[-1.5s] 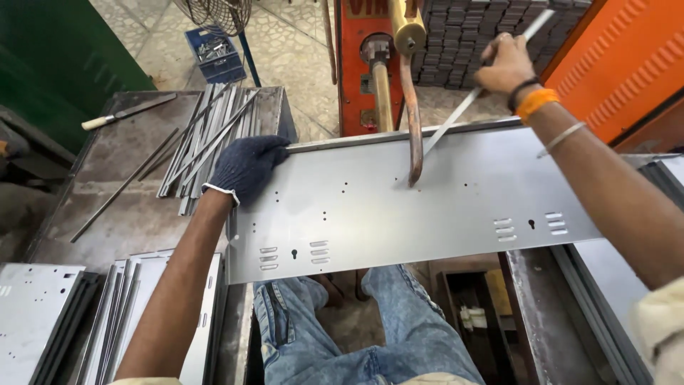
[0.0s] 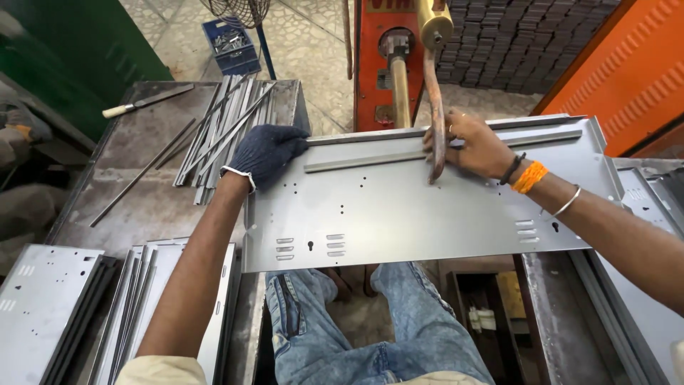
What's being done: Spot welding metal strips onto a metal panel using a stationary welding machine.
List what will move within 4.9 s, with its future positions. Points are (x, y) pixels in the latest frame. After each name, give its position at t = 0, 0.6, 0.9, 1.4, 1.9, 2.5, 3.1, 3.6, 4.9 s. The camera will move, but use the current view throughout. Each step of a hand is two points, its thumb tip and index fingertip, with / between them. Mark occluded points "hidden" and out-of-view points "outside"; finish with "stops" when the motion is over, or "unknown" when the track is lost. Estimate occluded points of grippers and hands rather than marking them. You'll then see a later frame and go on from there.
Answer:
grey metal panel with vents and holes: (427, 196) (426, 197) (426, 195) (431, 195) (431, 196) (431, 198) (451, 238) (458, 241) (557, 230)
long thin metal strip: (444, 153) (432, 139) (431, 134) (430, 134) (427, 134) (427, 137) (445, 174) (453, 177) (552, 158)
left hand: (303, 146)/(303, 139) (304, 145)/(302, 140) (304, 150)/(303, 138) (283, 141)/(289, 133) (284, 137)/(290, 124) (292, 142)/(286, 137) (310, 175)/(300, 164) (318, 173)/(307, 163) (395, 134)/(402, 117)
right hand: (436, 156)/(428, 147) (419, 143)/(446, 125) (420, 137)/(449, 132) (451, 136)/(457, 135) (434, 141)/(433, 129) (448, 135)/(449, 129) (463, 174)/(476, 171) (468, 173)/(478, 169) (561, 165)/(591, 164)

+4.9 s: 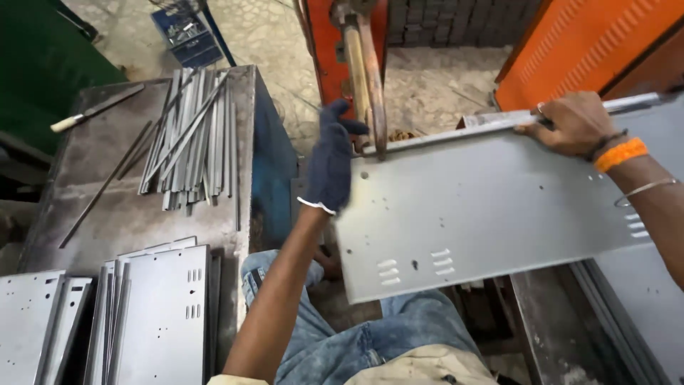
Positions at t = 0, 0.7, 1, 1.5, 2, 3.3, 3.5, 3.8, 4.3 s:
grey metal panel with vents and holes: (518, 201) (378, 217) (348, 220) (334, 227) (324, 234) (290, 281) (322, 297) (332, 298) (330, 300)
long thin metal strip: (508, 127) (381, 146) (355, 154) (326, 161) (316, 167) (288, 213) (324, 236) (331, 244) (342, 243)
left hand: (338, 124)/(348, 103) (243, 173)/(235, 159) (239, 172)/(226, 152) (362, 155)/(350, 153) (350, 163)/(332, 163) (324, 211)/(303, 214) (358, 234)/(338, 234) (363, 253)/(350, 239) (347, 247)/(343, 240)
right hand: (522, 130)/(552, 125) (442, 140)/(449, 129) (433, 140)/(442, 136) (421, 143)/(428, 140) (410, 146)/(410, 136) (419, 179)/(410, 158) (417, 232)/(412, 208) (409, 240)/(408, 222) (388, 240)/(390, 228)

